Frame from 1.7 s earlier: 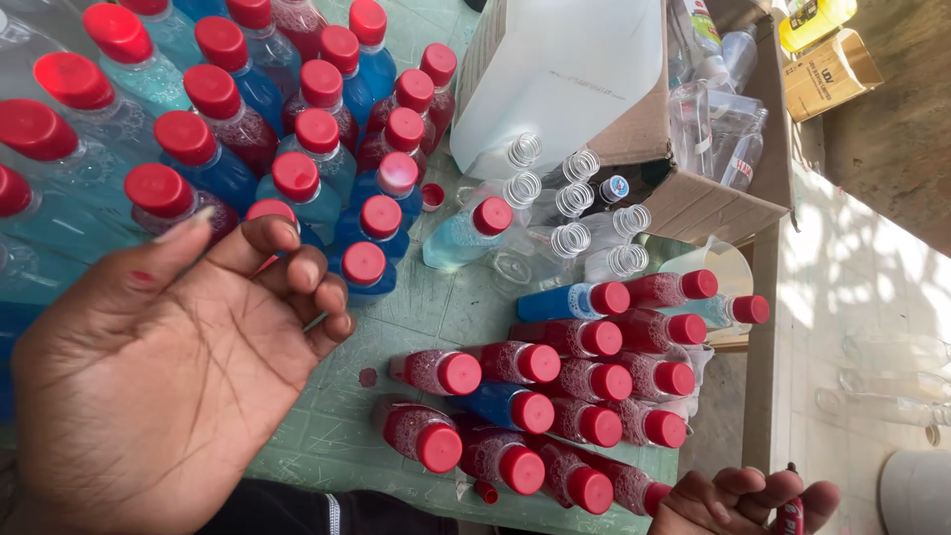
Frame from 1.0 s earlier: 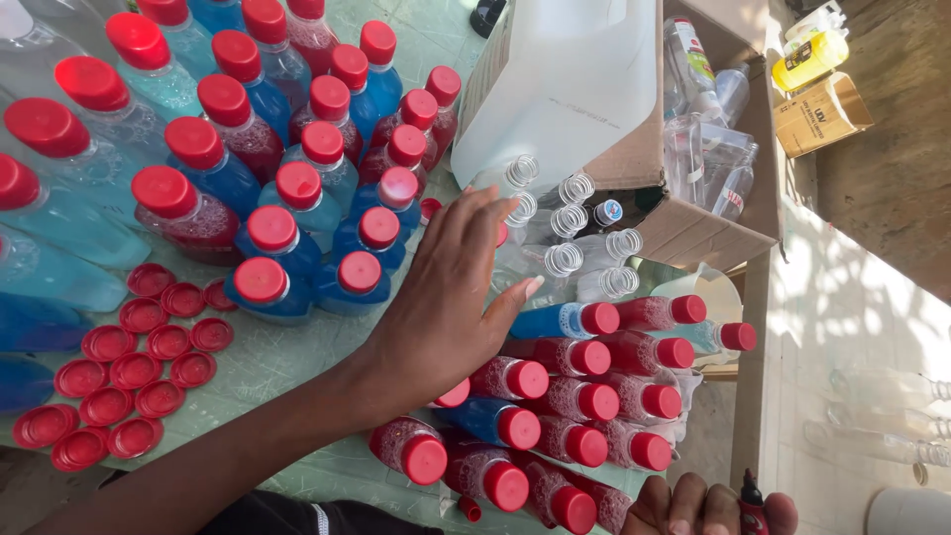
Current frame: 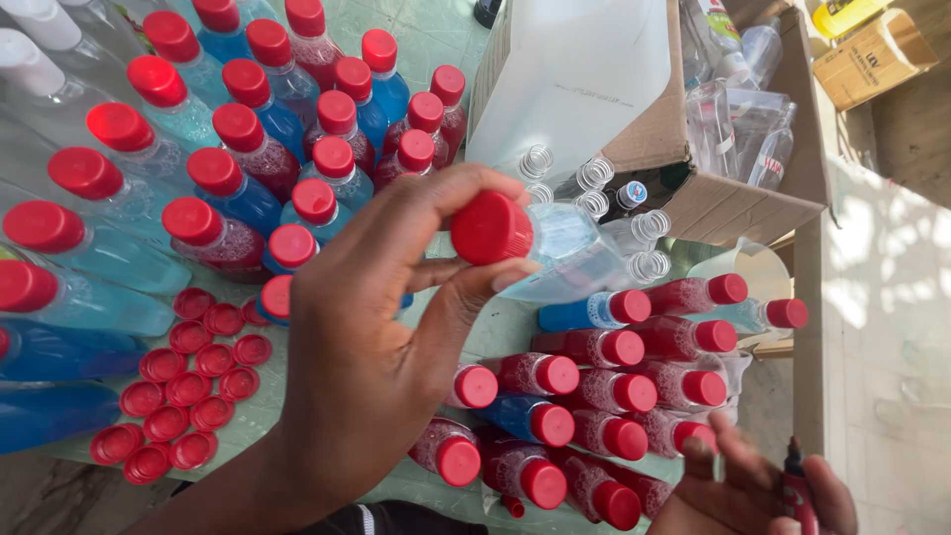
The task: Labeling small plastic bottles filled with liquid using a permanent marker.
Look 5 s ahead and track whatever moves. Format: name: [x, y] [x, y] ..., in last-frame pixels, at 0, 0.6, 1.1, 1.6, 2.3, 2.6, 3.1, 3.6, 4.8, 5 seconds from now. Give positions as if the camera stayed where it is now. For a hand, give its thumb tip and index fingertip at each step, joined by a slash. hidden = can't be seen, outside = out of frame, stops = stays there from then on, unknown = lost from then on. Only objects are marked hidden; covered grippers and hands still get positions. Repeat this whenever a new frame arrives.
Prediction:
small red-capped bottle of pale blue liquid: [553, 250] [649, 365] [631, 378] [586, 377] [549, 365] [574, 377] [598, 371] [573, 373] [555, 386] [550, 389]
red and black permanent marker: [799, 493] [737, 507] [733, 508] [709, 497] [649, 459] [649, 491] [663, 515] [660, 519] [662, 512] [661, 510]
left hand: [519, 257]/[505, 186] [484, 308]/[502, 294] [581, 410]/[574, 328] [582, 401]/[618, 332] [544, 368]/[572, 311] [550, 393]/[570, 320] [556, 398]/[576, 325] [550, 394]/[572, 325] [538, 394]/[574, 331] [536, 396]/[571, 332]
right hand: [786, 512]/[813, 469] [673, 473]/[748, 416] [672, 470]/[720, 397] [647, 461]/[686, 390] [663, 452]/[646, 412] [625, 467]/[647, 434] [619, 468]/[627, 439] [613, 471]/[617, 441] [612, 456]/[617, 439] [613, 453]/[616, 436]

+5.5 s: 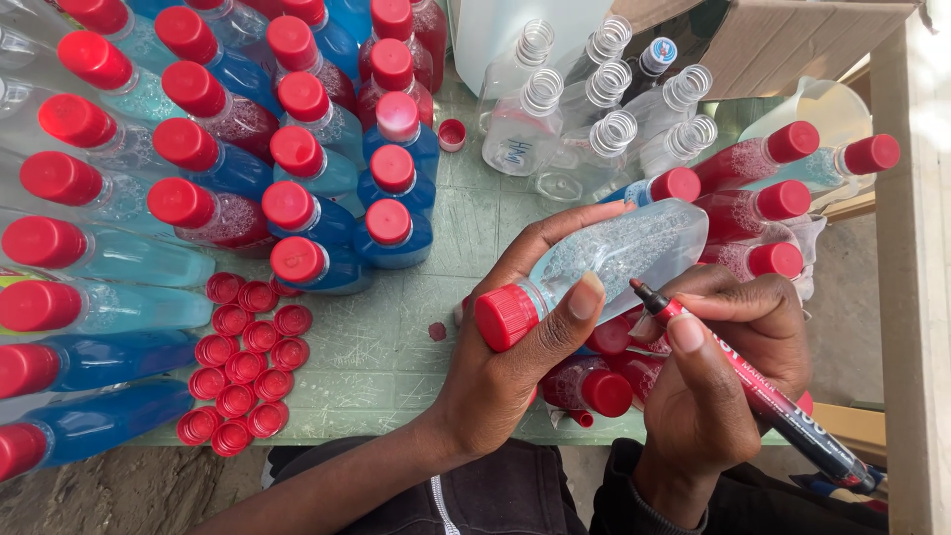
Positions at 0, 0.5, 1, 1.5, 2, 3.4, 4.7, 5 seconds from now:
red and black permanent marker: [755, 386] [776, 392] [773, 382] [773, 389] [772, 384] [784, 377] stops
right hand: [683, 330]/[691, 316] [699, 350]/[700, 333] [709, 326]/[708, 316] [694, 334]/[697, 327] [697, 338]/[697, 327] [721, 326]/[716, 313] [751, 327]/[734, 313] [739, 332]/[729, 316]

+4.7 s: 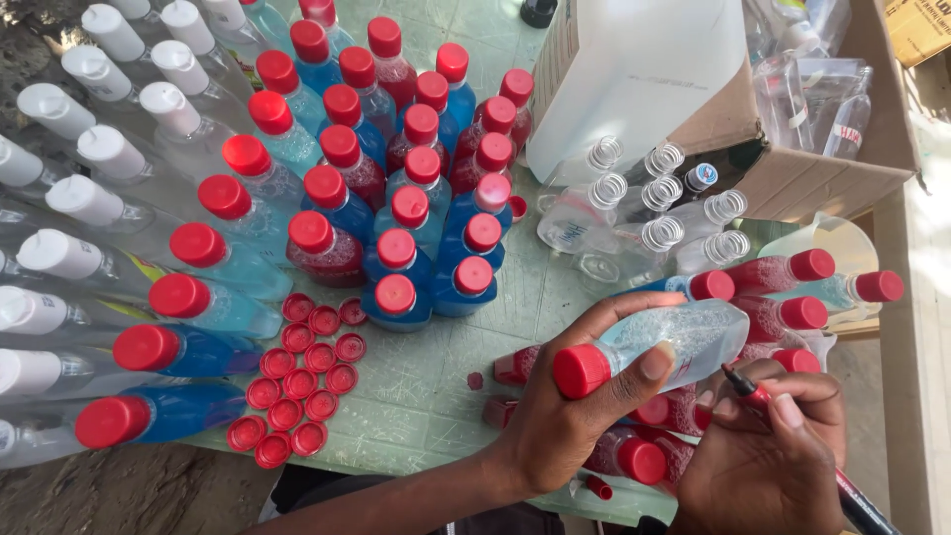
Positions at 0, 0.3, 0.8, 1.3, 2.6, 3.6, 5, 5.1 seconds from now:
small red-capped bottle of pale blue liquid: [663, 345] [667, 342] [682, 345] [680, 341] [678, 340] [680, 340] [665, 337] [670, 336]
right hand: [782, 413]/[766, 399] [772, 415]/[761, 402] [765, 416]/[757, 407] [758, 404]/[752, 397] [751, 398]/[748, 399] [772, 418]/[763, 415] [770, 410]/[760, 411] [781, 417]/[774, 414]

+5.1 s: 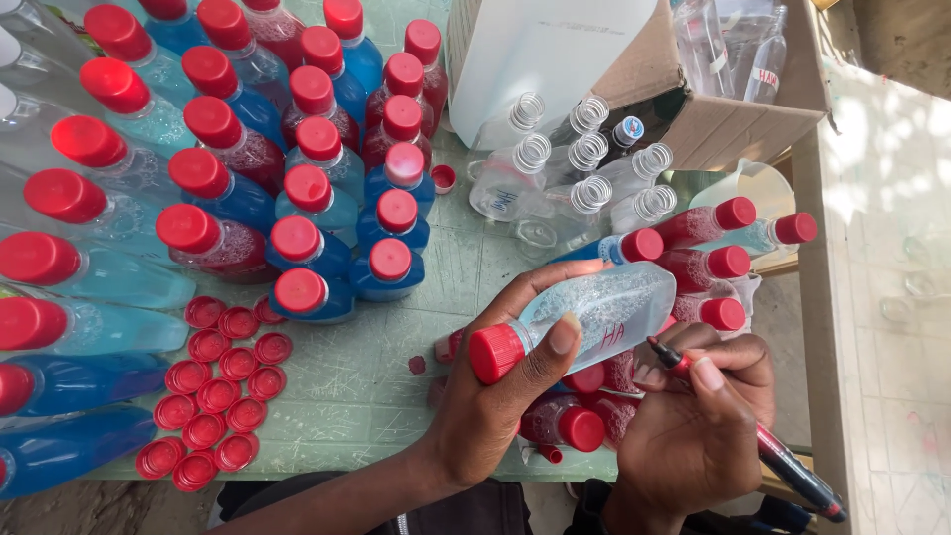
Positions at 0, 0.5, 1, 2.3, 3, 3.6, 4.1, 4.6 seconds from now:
small red-capped bottle of pale blue liquid: [585, 315] [576, 317] [578, 313] [596, 318] [605, 322] stops
red and black permanent marker: [750, 425] [731, 416] [727, 418] [732, 420] [741, 429] [736, 421] [745, 433] [742, 424]
right hand: [704, 380]/[698, 376] [683, 365]/[685, 367] [672, 364]/[673, 367] [675, 366]/[680, 369] [683, 369]/[686, 372] [689, 360]/[687, 362] [683, 373]/[687, 376] [696, 361]/[693, 366]

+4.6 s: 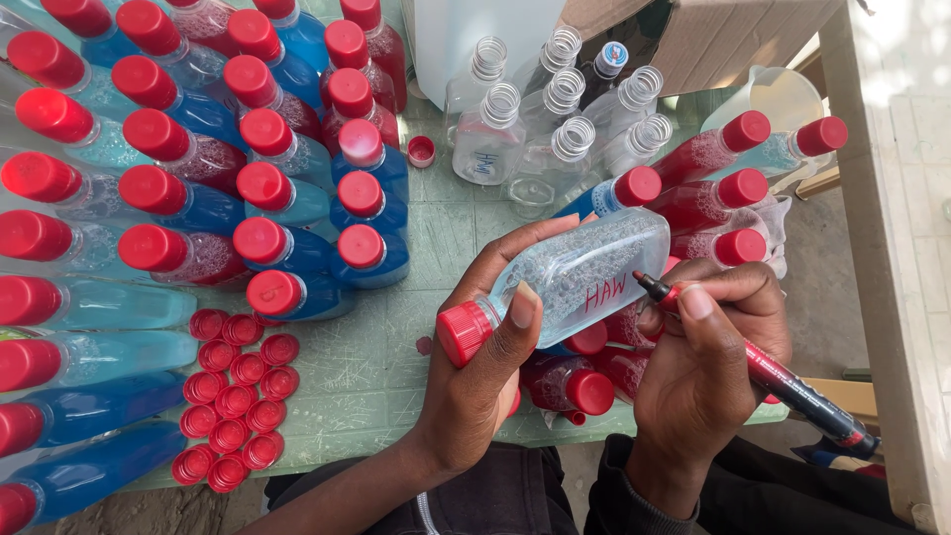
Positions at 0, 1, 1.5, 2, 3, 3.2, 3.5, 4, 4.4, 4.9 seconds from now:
small red-capped bottle of pale blue liquid: [568, 276] [564, 282] [562, 283] [563, 287] [555, 294] [554, 294] [551, 292] [549, 290] [544, 285] [484, 248]
red and black permanent marker: [755, 363] [769, 367] [755, 360] [705, 321] [695, 310] [694, 308] [692, 306] [693, 304] [711, 305] [699, 287]
left hand: [527, 298]/[570, 222] [518, 298]/[567, 223] [516, 301]/[564, 225] [517, 304]/[563, 230] [513, 308]/[557, 234] [511, 307]/[556, 234] [510, 305]/[557, 232] [506, 302]/[556, 232] [482, 312]/[541, 223] [376, 285]/[443, 178]
right hand: [696, 301]/[696, 306] [716, 318]/[704, 323] [717, 316]/[709, 321] [716, 316]/[706, 322] [718, 310]/[697, 317] [718, 314]/[688, 320] [729, 322]/[683, 316] [736, 324]/[686, 316] [736, 335]/[703, 306] [741, 353]/[688, 283]

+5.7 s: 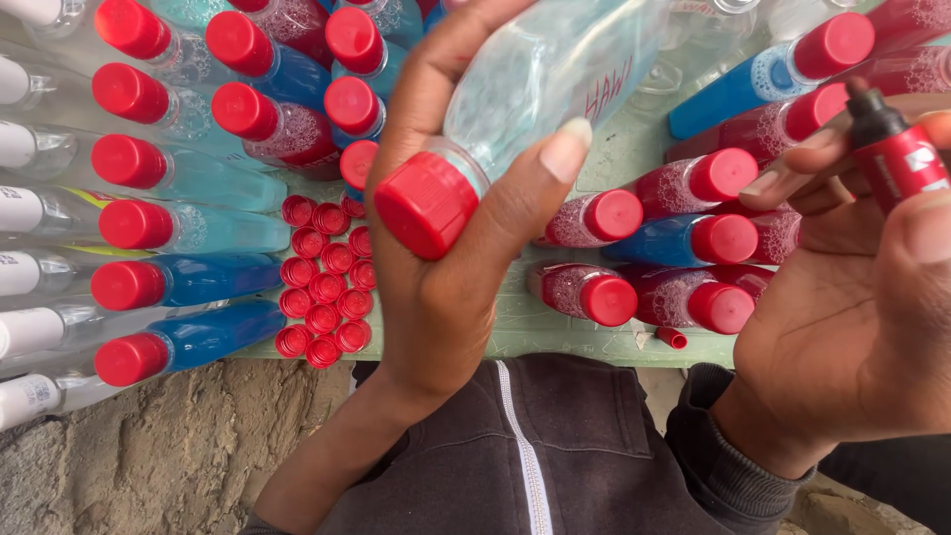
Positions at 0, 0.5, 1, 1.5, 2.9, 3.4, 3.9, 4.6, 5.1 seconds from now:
small red-capped bottle of pale blue liquid: [535, 97] [428, 149] [477, 221] [487, 191] [462, 199] stops
red and black permanent marker: [901, 166] outside [949, 262] outside outside [591, 104] [574, 119] [581, 112] [580, 123]
loose red bottle cap: [523, 18] [523, 18] [523, 18] [523, 18] [523, 18] [523, 18] [528, 26] [537, 36] [525, 52]
left hand: [563, 139]/[521, 10] [518, 204]/[431, 79] [536, 241]/[494, 177] [543, 206]/[495, 153] [463, 210]/[386, 131] [442, 235]/[347, 140] [386, 251]/[317, 222] [358, 263]/[331, 267] [357, 263]/[343, 257]
right hand: [921, 220]/[868, 140] [934, 205]/[934, 113] [908, 201]/[924, 133] [929, 199]/[942, 133] [829, 232]/[706, 113] [595, 117]/[531, 91] [599, 126]/[521, 81] [584, 75]/[519, 53] [611, 114]/[511, 109]

